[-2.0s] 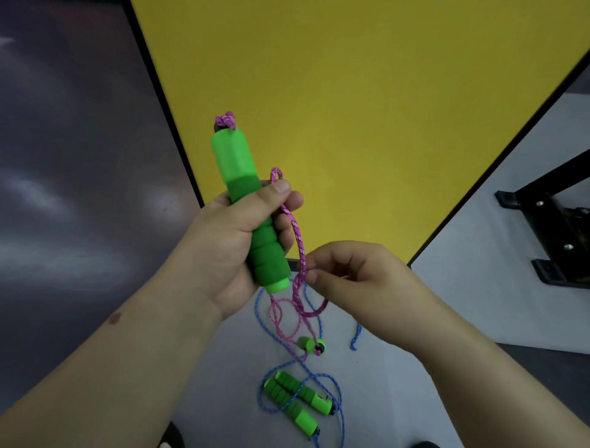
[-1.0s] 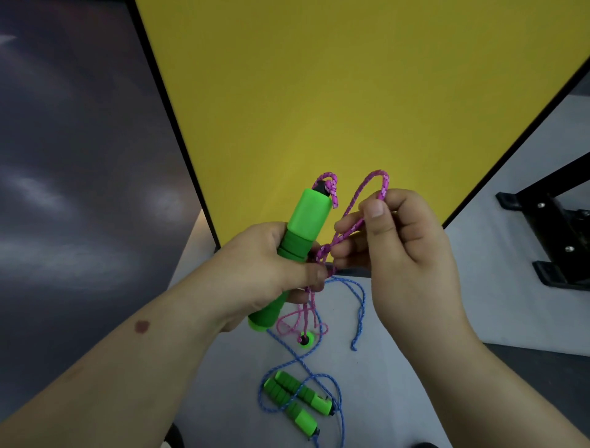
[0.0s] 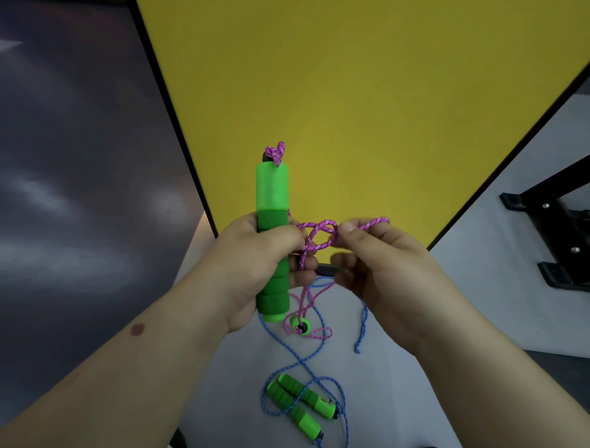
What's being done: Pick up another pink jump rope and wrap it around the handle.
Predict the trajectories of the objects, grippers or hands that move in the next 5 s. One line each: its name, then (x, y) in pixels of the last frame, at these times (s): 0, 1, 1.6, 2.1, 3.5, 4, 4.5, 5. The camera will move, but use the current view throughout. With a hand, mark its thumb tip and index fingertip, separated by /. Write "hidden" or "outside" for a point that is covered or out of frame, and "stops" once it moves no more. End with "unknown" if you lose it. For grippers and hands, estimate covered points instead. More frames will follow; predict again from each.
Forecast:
pink jump rope with green handles: (281, 231) (289, 238) (296, 244) (290, 239) (313, 238) (324, 253) (311, 259) (316, 296)
left hand: (303, 242)/(303, 236) (311, 254)/(311, 244) (314, 264)/(323, 266) (307, 260)/(308, 258) (316, 261)/(318, 244) (326, 256)/(329, 241) (334, 277)/(340, 253) (329, 333)/(343, 317)
right hand: (344, 221)/(339, 232) (359, 217)/(345, 218) (411, 184)/(387, 170) (318, 260)/(306, 242) (342, 216)/(343, 221) (338, 228)/(326, 233) (323, 253)/(317, 250) (343, 238)/(323, 248)

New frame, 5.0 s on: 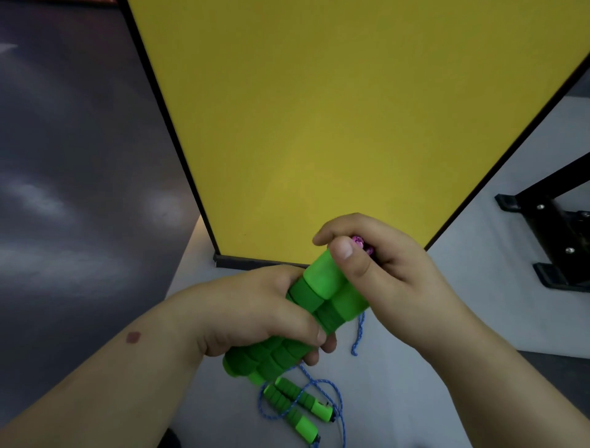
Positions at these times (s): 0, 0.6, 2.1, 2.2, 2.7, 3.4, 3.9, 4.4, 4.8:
pink jump rope with green handles: (309, 300) (331, 260) (313, 300) (301, 258) (304, 252) (295, 220) (317, 300) (290, 226) (314, 295)
left hand: (322, 337)/(336, 321) (340, 285)/(339, 232) (295, 333)/(319, 314) (289, 292)/(312, 264) (288, 277)/(306, 241) (286, 242)/(270, 208) (300, 310)/(312, 266) (274, 234)/(272, 212) (279, 286)/(287, 245)
right hand: (334, 242)/(315, 252) (387, 184)/(344, 223) (329, 255)/(344, 258) (330, 255)/(332, 278) (330, 247)/(331, 262) (330, 241)/(320, 265) (336, 253)/(345, 252) (307, 269)/(322, 290) (338, 239)/(347, 246)

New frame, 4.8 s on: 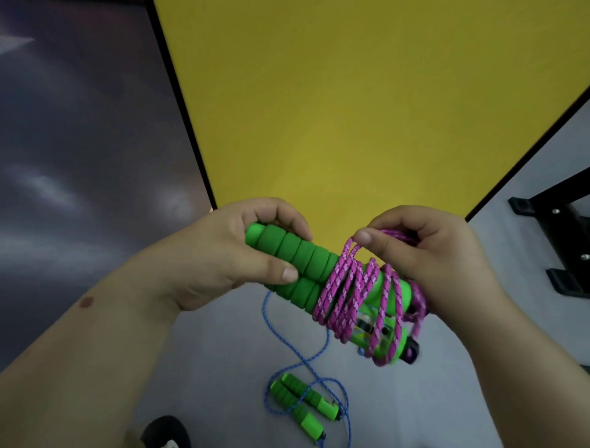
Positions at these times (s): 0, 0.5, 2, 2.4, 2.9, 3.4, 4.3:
pink jump rope with green handles: (334, 291) (320, 222) (334, 301) (333, 308) (343, 291) (346, 290) (316, 251)
left hand: (299, 282)/(308, 241) (298, 229)/(308, 199) (326, 267)/(353, 233) (373, 283)/(356, 222) (363, 260)/(322, 209) (368, 275)/(349, 204) (339, 251)/(341, 210)
right hand: (358, 236)/(367, 244) (339, 258)/(347, 274) (369, 215)/(358, 222) (366, 230)/(364, 221) (368, 237)/(390, 223) (349, 242)/(355, 232) (357, 219)/(351, 228)

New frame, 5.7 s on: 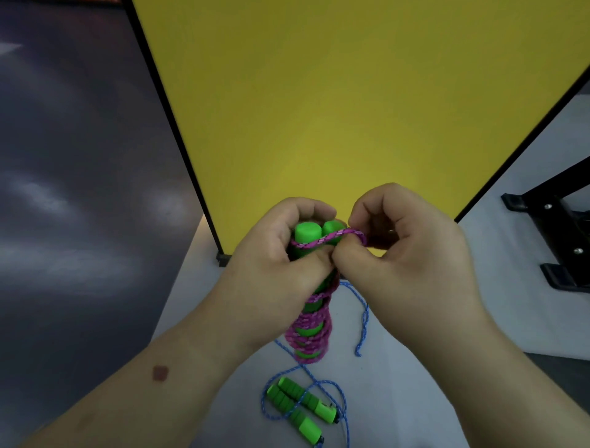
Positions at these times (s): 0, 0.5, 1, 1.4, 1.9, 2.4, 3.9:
pink jump rope with green handles: (316, 297) (299, 262) (285, 257) (274, 235) (306, 290) (334, 281) (348, 264)
left hand: (337, 253)/(340, 218) (313, 257)/(314, 247) (297, 230)/(301, 223) (283, 210)/(278, 207) (303, 226)/(298, 195) (337, 230)/(321, 204) (347, 243)/(333, 175)
right hand: (344, 241)/(348, 232) (325, 256)/(318, 247) (313, 247)/(311, 253) (310, 255)/(291, 231) (315, 230)/(297, 221) (343, 221)/(333, 204) (354, 207)/(351, 184)

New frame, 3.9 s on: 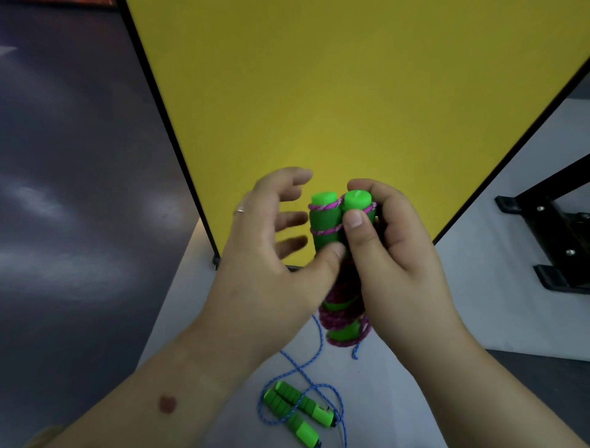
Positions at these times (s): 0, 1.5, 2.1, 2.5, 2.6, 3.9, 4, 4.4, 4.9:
pink jump rope with green handles: (343, 268) (319, 256) (319, 255) (324, 255) (323, 258) (325, 267) (324, 267) (320, 271) (316, 282)
left hand: (342, 247)/(327, 180) (323, 231)/(311, 195) (320, 238)/(331, 212) (318, 246)/(333, 221) (322, 249)/(337, 224) (306, 236)/(329, 207) (305, 235)/(328, 211) (308, 239)/(321, 210) (320, 220)/(337, 210)
right hand: (349, 211)/(345, 188) (345, 220)/(343, 223) (340, 226)/(343, 250) (349, 211)/(353, 230) (336, 224)/(339, 229) (349, 214)/(344, 201) (348, 212)/(346, 199) (355, 212)/(347, 203) (336, 228)/(336, 209)

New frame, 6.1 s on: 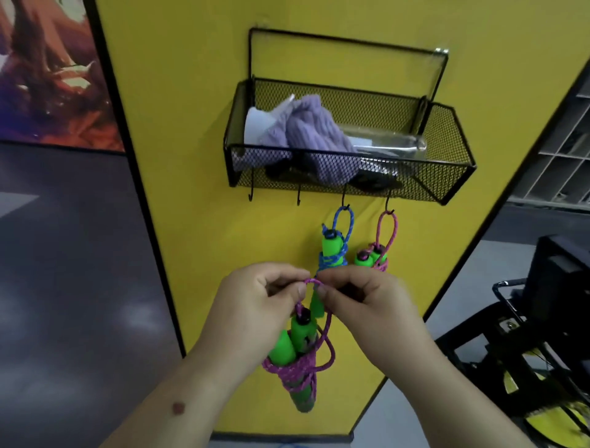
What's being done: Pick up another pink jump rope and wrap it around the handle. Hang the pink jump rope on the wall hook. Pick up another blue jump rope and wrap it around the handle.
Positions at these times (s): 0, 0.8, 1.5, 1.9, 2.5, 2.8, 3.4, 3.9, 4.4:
pink jump rope with green handles: (298, 356) (294, 267) (292, 264) (292, 264) hidden hidden hidden hidden hidden
left hand: (301, 286)/(310, 282) (285, 205)/(295, 202) (280, 251)/(277, 218) (273, 359)/(261, 317) outside outside outside outside outside
right hand: (319, 290)/(314, 282) (308, 202)/(303, 203) (316, 242)/(318, 213) (300, 366)/(313, 327) outside outside outside outside outside

